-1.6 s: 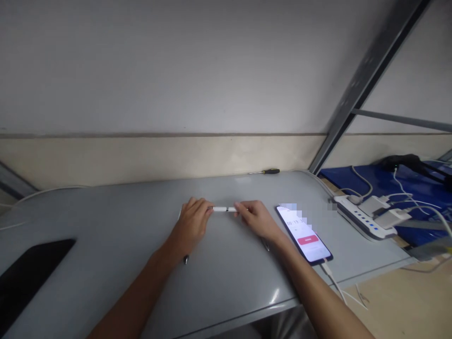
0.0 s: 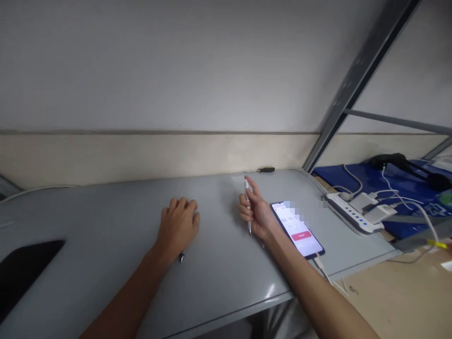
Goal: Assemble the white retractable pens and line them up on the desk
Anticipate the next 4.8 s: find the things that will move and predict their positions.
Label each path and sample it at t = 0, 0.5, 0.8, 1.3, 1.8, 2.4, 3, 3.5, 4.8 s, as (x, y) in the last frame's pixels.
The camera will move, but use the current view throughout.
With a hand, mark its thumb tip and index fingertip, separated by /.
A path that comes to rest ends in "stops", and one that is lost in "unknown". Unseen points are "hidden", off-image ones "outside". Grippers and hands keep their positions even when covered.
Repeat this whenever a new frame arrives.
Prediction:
white retractable pen: hidden hidden hidden hidden (193, 214) (201, 215) (216, 213) (218, 207) (217, 205)
left hand: (196, 213)/(197, 213) (195, 213)/(195, 211) (194, 213)/(195, 209) (193, 214)/(195, 212) (194, 216)/(196, 214) (205, 215)/(206, 212) (217, 215)/(217, 214) (207, 208)/(210, 210) (207, 210)/(208, 212)
right hand: (246, 189)/(245, 179) (246, 189)/(245, 182) (245, 189)/(245, 182) (241, 196)/(240, 191) (247, 209)/(243, 202) (243, 206)/(240, 195) (232, 198)/(237, 210) (233, 199)/(235, 217) (231, 201)/(232, 216)

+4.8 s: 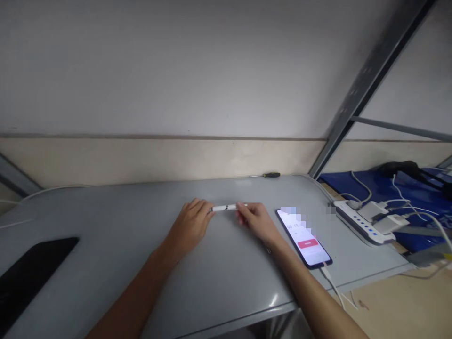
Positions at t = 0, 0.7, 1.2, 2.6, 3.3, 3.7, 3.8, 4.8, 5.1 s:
right hand: (237, 205)/(238, 220) (236, 210)/(236, 210) (235, 213)/(232, 214) (247, 207)/(241, 204) (235, 216)/(232, 216) (234, 215)/(233, 223) (234, 215)/(232, 212) (236, 214)/(238, 214) (235, 215)/(238, 214)

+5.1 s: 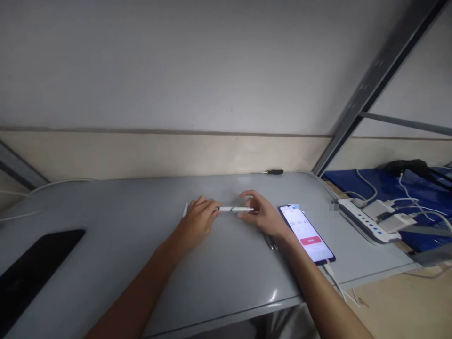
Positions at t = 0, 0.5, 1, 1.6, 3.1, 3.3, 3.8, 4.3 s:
white retractable pen: (227, 209) (228, 210) (230, 214) (255, 208) (237, 178) (238, 179) (247, 183) (248, 199)
left hand: (220, 210)/(222, 215) (219, 211)/(221, 215) (218, 209)/(215, 218) (198, 209)/(198, 207) (187, 239)/(191, 231) (188, 238)/(191, 230) (188, 228)/(188, 223) (189, 228)/(190, 223)
right hand: (238, 210)/(241, 210) (240, 206)/(241, 212) (240, 209)/(242, 223) (251, 188)/(250, 186) (238, 179)/(237, 180) (239, 179)/(239, 181) (246, 191)/(247, 188) (252, 219)/(253, 207)

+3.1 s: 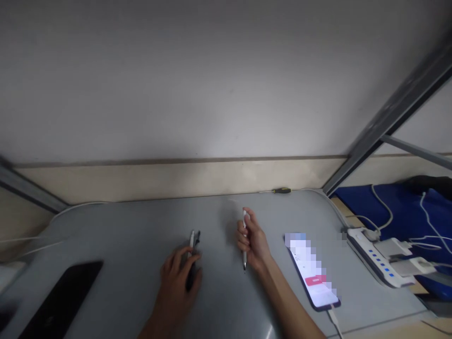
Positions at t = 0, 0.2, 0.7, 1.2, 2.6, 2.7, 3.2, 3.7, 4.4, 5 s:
white retractable pen: (244, 240) (246, 240) (255, 242) (255, 244) (261, 244) stops
black retractable pen: (194, 259) (194, 259) (194, 259) (194, 259) (220, 263) (221, 266) (228, 268) (228, 276) (235, 294) (229, 256)
left hand: (196, 269)/(200, 259) (197, 268)/(200, 258) (197, 260)/(197, 251) (198, 259)/(199, 250) (209, 274)/(211, 272) (211, 274)/(213, 272) (216, 275)/(219, 272) (212, 274)/(219, 277) (227, 289)/(232, 285) (223, 253)/(225, 260)
right hand: (245, 214)/(244, 211) (246, 214)/(246, 211) (253, 226)/(254, 218) (258, 247)/(259, 234) (236, 270)/(230, 250) (237, 267)/(231, 256) (240, 265)/(238, 268) (240, 271)/(244, 296) (221, 310)/(221, 310) (237, 258)/(231, 257)

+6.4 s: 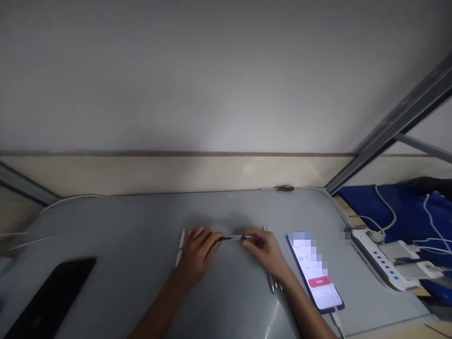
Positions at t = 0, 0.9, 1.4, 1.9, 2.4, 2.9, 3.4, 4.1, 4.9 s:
black retractable pen: (230, 237) (228, 240) (221, 235) (216, 233) (218, 234) (226, 240) (231, 244) (231, 247) (230, 248)
left hand: (218, 240)/(224, 238) (219, 242)/(223, 242) (215, 240)/(219, 237) (212, 236)/(217, 235) (213, 238)/(218, 235) (219, 243)/(221, 243) (223, 246)/(224, 247) (225, 250)/(221, 251) (225, 249)/(221, 250)
right hand: (242, 242)/(241, 236) (243, 241)/(242, 242) (254, 232)/(249, 232) (254, 229)/(253, 224) (255, 233)/(247, 227) (244, 242)/(237, 237) (242, 244)/(243, 246) (243, 247)/(243, 248) (242, 245)/(244, 253)

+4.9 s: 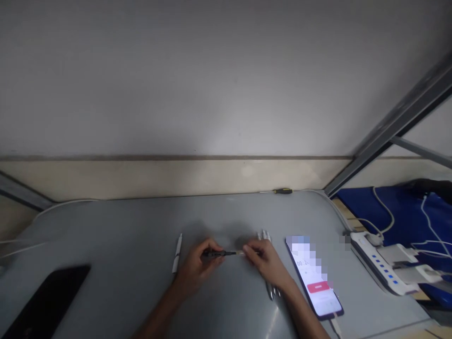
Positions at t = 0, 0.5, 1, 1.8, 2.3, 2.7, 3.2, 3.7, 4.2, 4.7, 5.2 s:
black retractable pen: (228, 253) (228, 252) (230, 256) (239, 266) (231, 265) (255, 263) (254, 255) (254, 244) (258, 241) (252, 257) (260, 262)
left hand: (223, 255)/(219, 255) (222, 255)/(219, 256) (221, 260)/(225, 262) (228, 262)/(230, 272) (221, 269)/(225, 268) (221, 282)/(223, 283) (182, 263)/(183, 256) (182, 255)/(182, 247) (182, 254)/(182, 246) (182, 256)/(181, 247) (182, 262)/(179, 251)
right hand: (241, 250)/(243, 258) (239, 254)/(238, 254) (241, 252)/(242, 264) (235, 268)/(239, 273) (241, 277)/(237, 266) (256, 233)/(247, 226) (255, 224)/(251, 220) (256, 217)/(255, 215) (259, 212)/(259, 211) (251, 233)/(247, 229) (259, 252)/(264, 231)

